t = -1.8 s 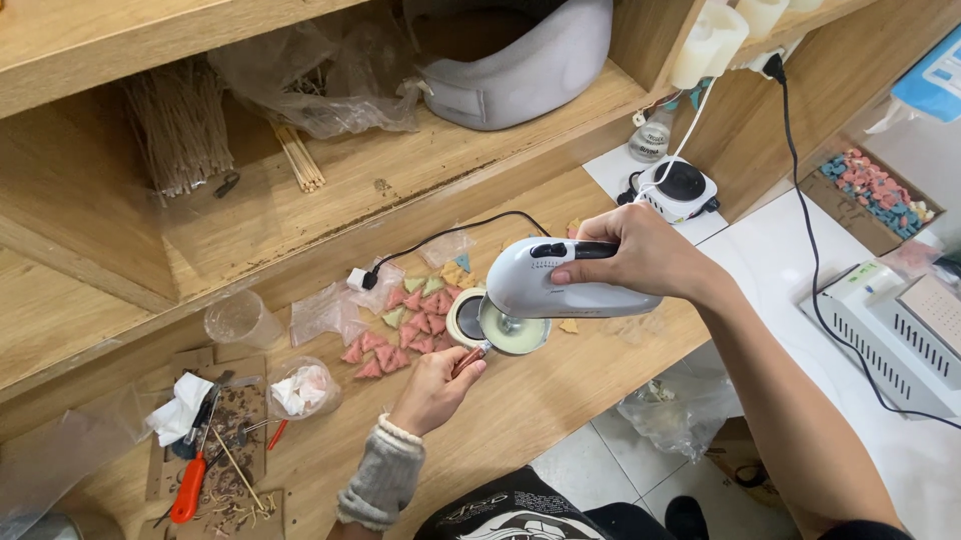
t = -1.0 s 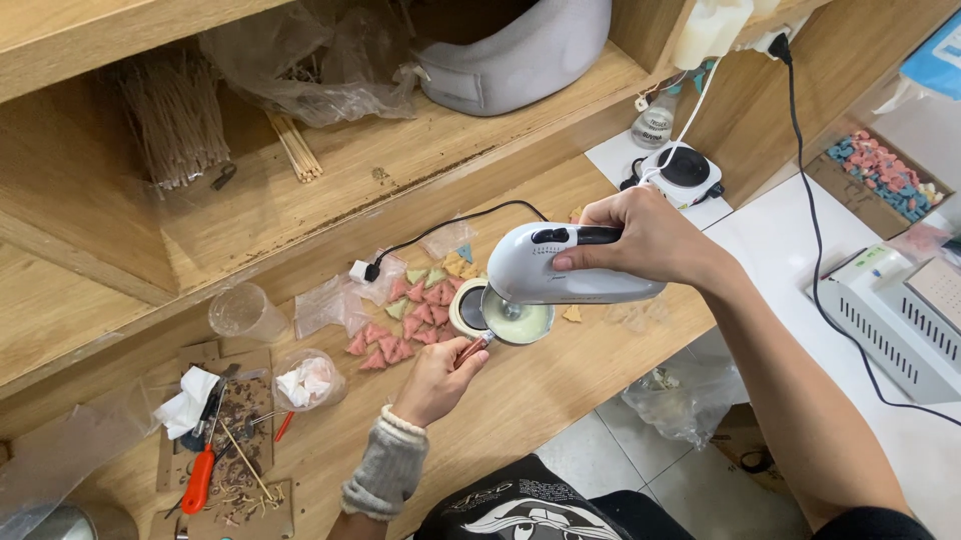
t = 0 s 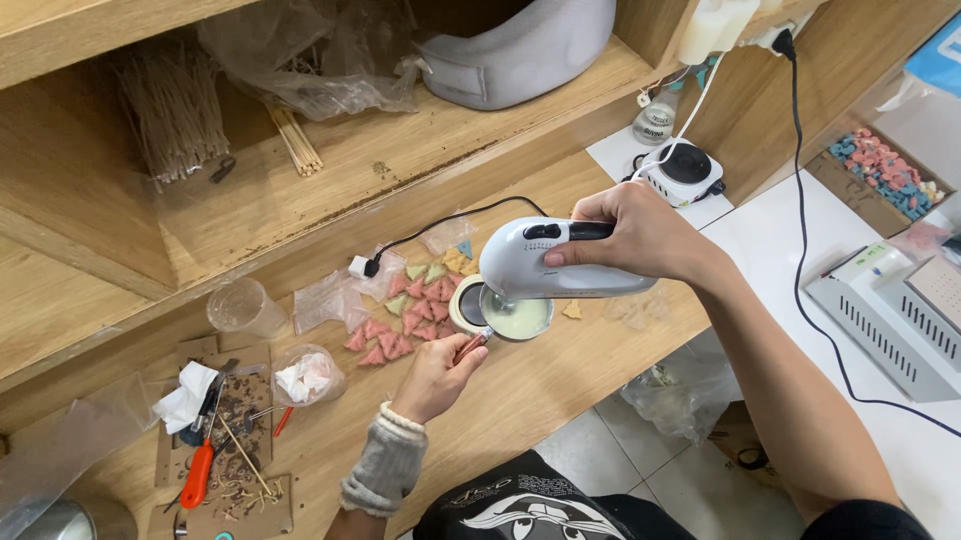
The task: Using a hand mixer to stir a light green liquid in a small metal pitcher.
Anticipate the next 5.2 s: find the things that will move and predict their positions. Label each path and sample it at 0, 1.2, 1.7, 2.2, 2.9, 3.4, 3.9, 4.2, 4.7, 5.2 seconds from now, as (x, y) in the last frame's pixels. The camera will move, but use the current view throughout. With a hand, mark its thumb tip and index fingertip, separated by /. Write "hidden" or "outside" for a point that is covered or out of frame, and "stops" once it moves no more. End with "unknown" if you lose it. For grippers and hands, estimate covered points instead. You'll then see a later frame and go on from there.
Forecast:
white electric hand mixer: (565, 261) (563, 261) (562, 261) (556, 263) (555, 268) (554, 263) (556, 265) (567, 261) (626, 230) (565, 266)
right hand: (552, 266)/(577, 255) (549, 268)/(573, 254) (549, 267)/(574, 254) (543, 266)/(565, 254) (540, 237)/(571, 259) (548, 229)/(564, 251) (551, 228)/(561, 249) (571, 217)/(578, 244) (694, 170)/(677, 213) (573, 246)/(599, 262)

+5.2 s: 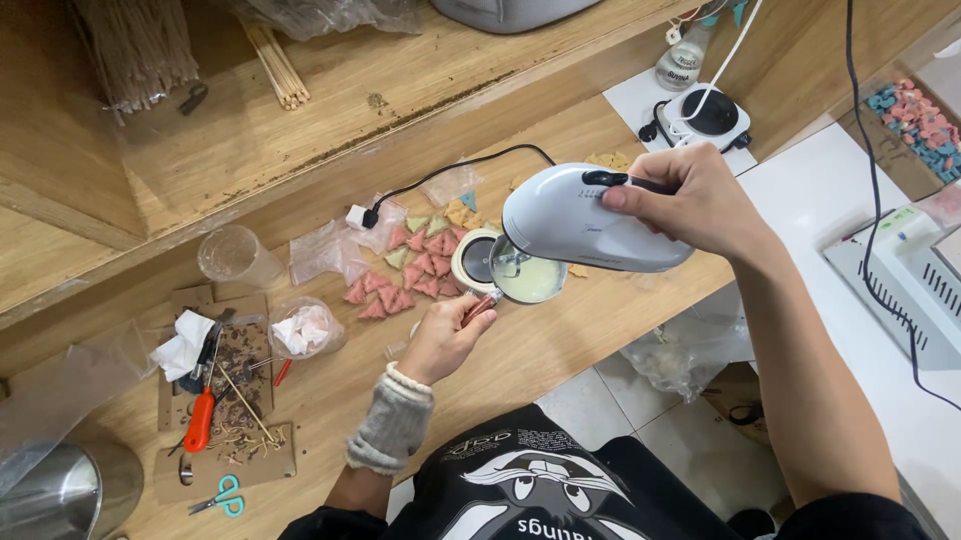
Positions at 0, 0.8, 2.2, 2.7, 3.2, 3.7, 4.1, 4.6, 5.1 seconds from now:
white electric hand mixer: (595, 219) (595, 225) (655, 238) (704, 216) (647, 223) (609, 213) (612, 213) (611, 220) (615, 221)
small metal pitcher with wooden handle: (527, 268) (521, 266) (508, 263) (507, 263) (522, 263) (530, 268) (528, 267) (530, 268) (536, 271)
right hand: (606, 197)/(632, 216) (596, 203)/(621, 216) (732, 204)/(704, 242) (811, 171)/(744, 235) (701, 180)/(699, 230) (608, 182)/(631, 206) (619, 175)/(640, 205) (638, 182)/(657, 221) (641, 185)/(663, 220)

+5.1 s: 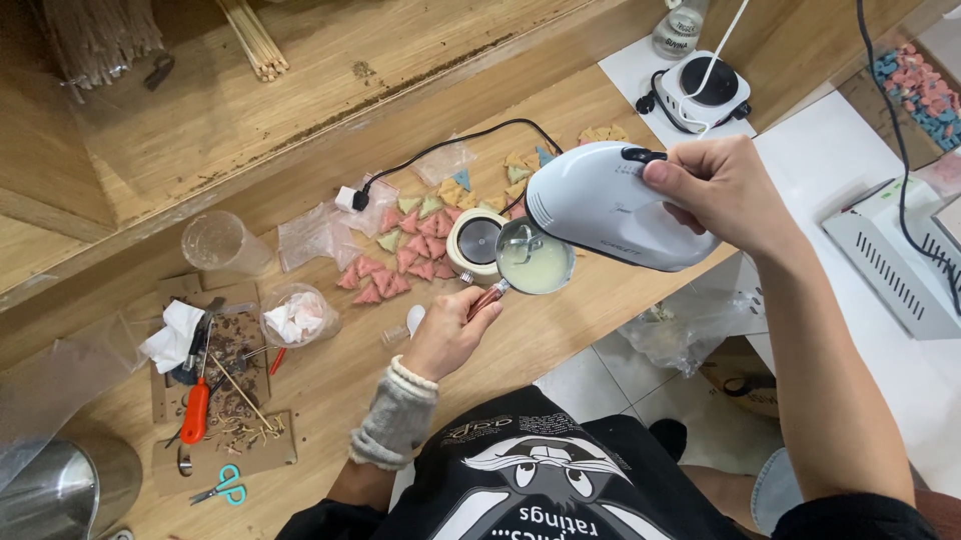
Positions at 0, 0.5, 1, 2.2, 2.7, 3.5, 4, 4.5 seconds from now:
white electric hand mixer: (619, 206) (691, 178) (616, 185) (605, 200) (645, 203) (713, 204) (670, 211) (635, 219)
left hand: (499, 306)/(487, 313) (489, 298)/(476, 303) (501, 301)/(486, 312) (489, 296)/(483, 299) (489, 294)/(485, 294) (493, 297)/(489, 283) (492, 295)/(489, 284) (500, 301)/(492, 303)
right hand: (647, 167)/(668, 204) (791, 138)/(767, 185) (629, 145)/(647, 171) (628, 171)/(651, 195) (699, 155)/(699, 200) (840, 189)/(783, 222) (750, 198)/(745, 223) (668, 201)/(678, 218)

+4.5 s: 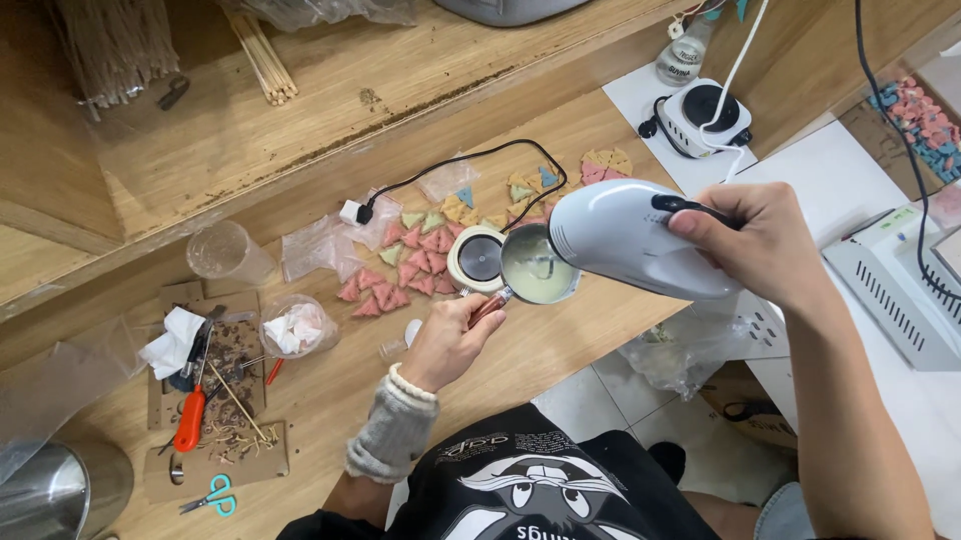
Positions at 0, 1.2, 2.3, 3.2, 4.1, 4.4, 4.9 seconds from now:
small metal pitcher with wooden handle: (539, 264) (529, 258) (529, 267) (532, 266) (528, 264) (518, 261) (520, 261)
left hand: (501, 314)/(493, 315) (490, 309)/(485, 308) (493, 319)/(483, 324) (493, 313)/(484, 321) (487, 313)/(479, 319) (478, 312)/(475, 308) (480, 311)/(476, 310)
right hand: (672, 220)/(681, 237) (687, 209)/(703, 242) (648, 206)/(660, 235) (660, 213)/(674, 248) (678, 190)/(692, 229) (676, 201)/(687, 242) (683, 195)/(676, 241)

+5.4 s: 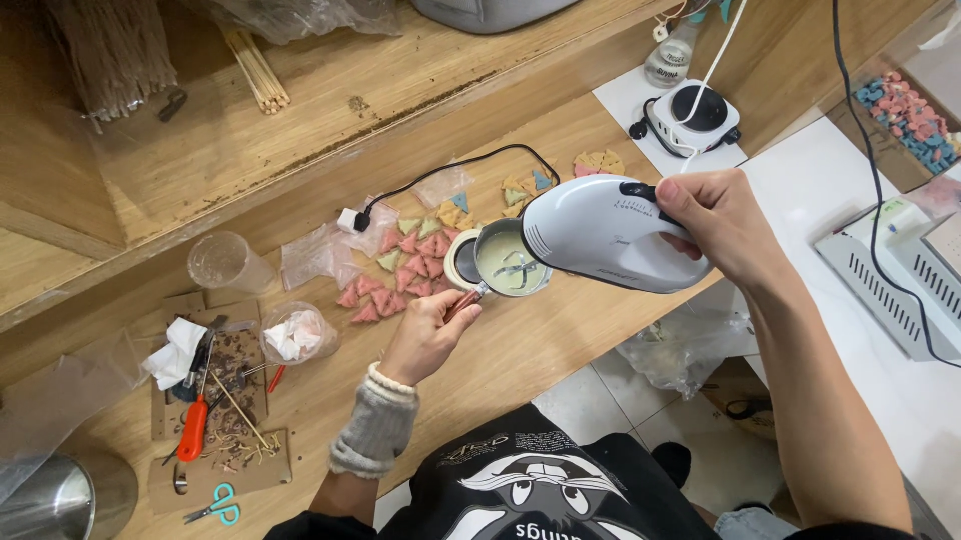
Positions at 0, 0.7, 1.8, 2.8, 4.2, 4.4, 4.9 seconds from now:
white electric hand mixer: (613, 233) (611, 233) (578, 219) (568, 216) (580, 212) stops
right hand: (660, 180)/(654, 229) (653, 183)/(648, 224) (571, 179)/(594, 202) (561, 176)/(574, 191) (593, 137)/(623, 201) (571, 157)/(602, 191) (577, 153)/(600, 189)

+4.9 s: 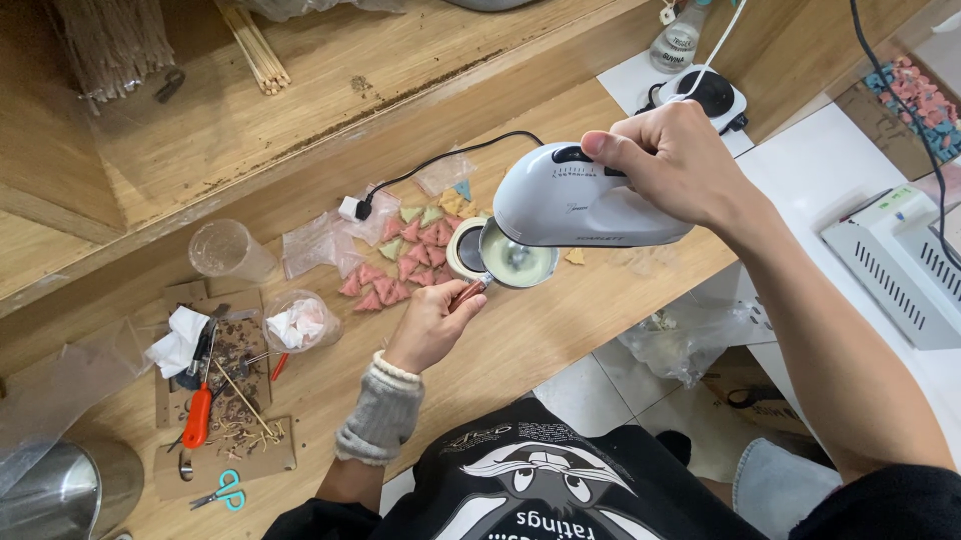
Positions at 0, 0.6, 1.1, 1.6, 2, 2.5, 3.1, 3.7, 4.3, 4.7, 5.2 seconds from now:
right hand: (586, 140)/(608, 177) (586, 142)/(603, 174) (595, 136)/(602, 177) (587, 147)/(596, 169) (586, 148)/(596, 174) (581, 192)/(602, 178) (564, 204)/(592, 183) (561, 201)/(589, 181) (574, 200)/(603, 181) (577, 213)/(600, 192) (565, 215)/(588, 194)

